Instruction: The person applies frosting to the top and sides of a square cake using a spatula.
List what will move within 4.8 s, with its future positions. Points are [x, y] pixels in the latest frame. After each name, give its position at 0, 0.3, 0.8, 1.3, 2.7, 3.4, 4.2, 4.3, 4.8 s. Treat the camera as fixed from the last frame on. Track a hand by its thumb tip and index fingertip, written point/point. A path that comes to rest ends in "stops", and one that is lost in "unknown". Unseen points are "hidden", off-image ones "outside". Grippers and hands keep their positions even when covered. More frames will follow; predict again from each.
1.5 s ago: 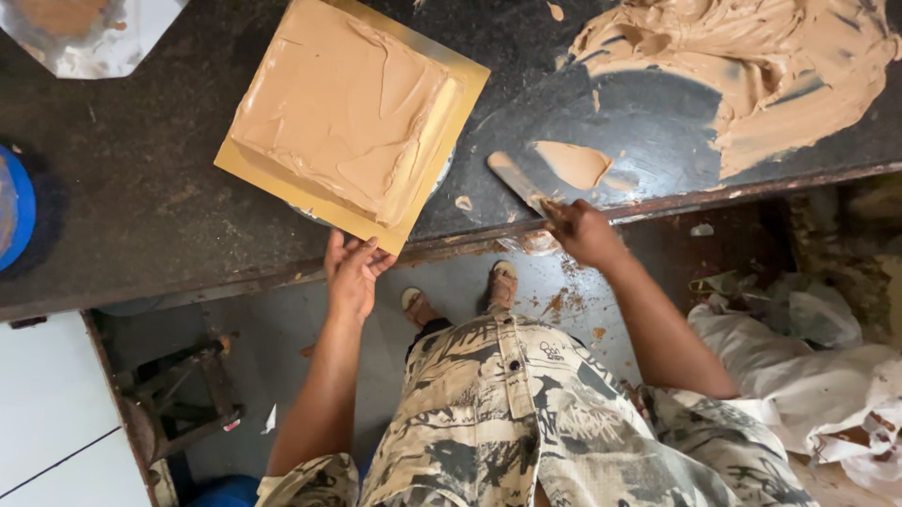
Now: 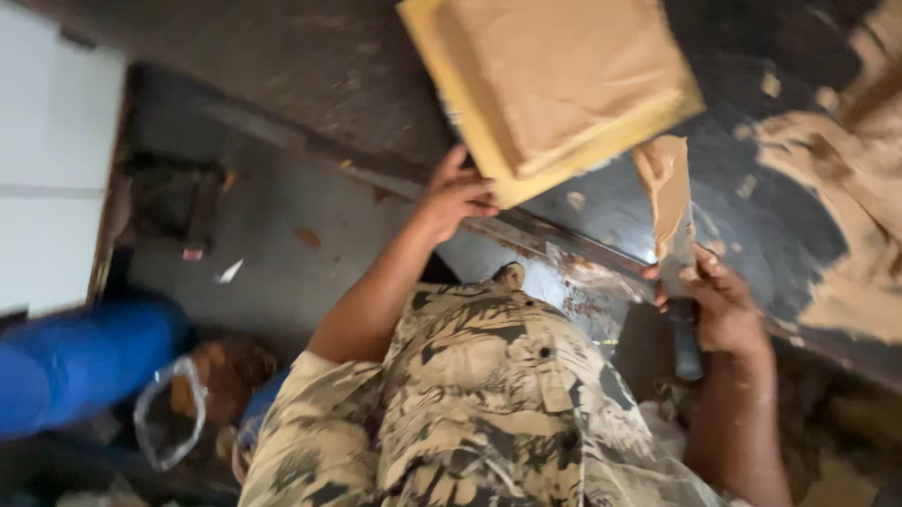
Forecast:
square frosted cake on gold board: [557, 70] [567, 64] [570, 82] [581, 94] [576, 75] [571, 75] [575, 85] [577, 84] [573, 67]
metal icing spatula with black handle: [679, 261] [535, 118] [678, 74] [510, 15] [546, 126] outside [571, 1] [575, 3] [548, 122]
left hand: [490, 182]/[481, 144] [514, 204]/[506, 161] [519, 207]/[525, 215] [524, 204]/[535, 212] [507, 210]/[524, 163] [508, 210]/[524, 165] [510, 212]/[524, 171] [511, 212]/[524, 172] [507, 205]/[524, 168]
right hand: [679, 271]/[666, 241] [576, 173]/[570, 141] [679, 120]/[683, 95] [572, 20]/[559, 4] [609, 158]/[609, 143] [604, 14]/outside [632, 19]/[644, 11] [634, 22]/[645, 14] [609, 124]/[616, 118]

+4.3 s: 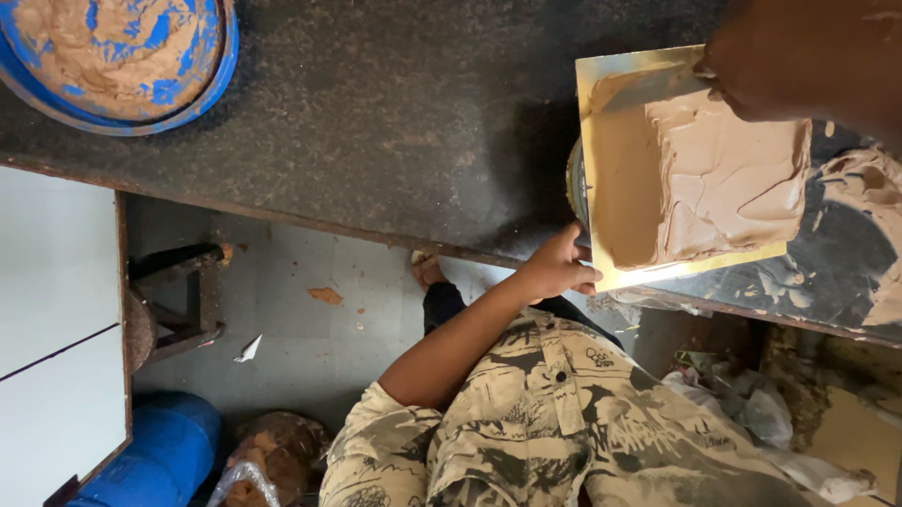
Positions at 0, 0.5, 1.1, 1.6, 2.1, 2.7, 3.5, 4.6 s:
square frosted cake on gold board: [693, 169] [684, 152] [684, 153] [683, 146] [656, 152] [663, 136] stops
metal icing spatula with black handle: [665, 83] [665, 206] [668, 260] [660, 243] [753, 254] [817, 262] [758, 230] hidden
left hand: [599, 274]/[592, 225] [592, 266]/[592, 222] [584, 263]/[584, 208] [557, 228]/[555, 186] [522, 216]/[518, 184] [653, 317]/[650, 306] [726, 287]/[707, 284] [348, 360]/[324, 340]
right hand: [741, 104]/[746, 93] [746, 213]/[742, 201] [755, 274]/[745, 266] [750, 257]/[749, 256] [822, 246]/[816, 230] [806, 285]/[811, 267] [855, 236]/[856, 231] [291, 266]/[259, 204]

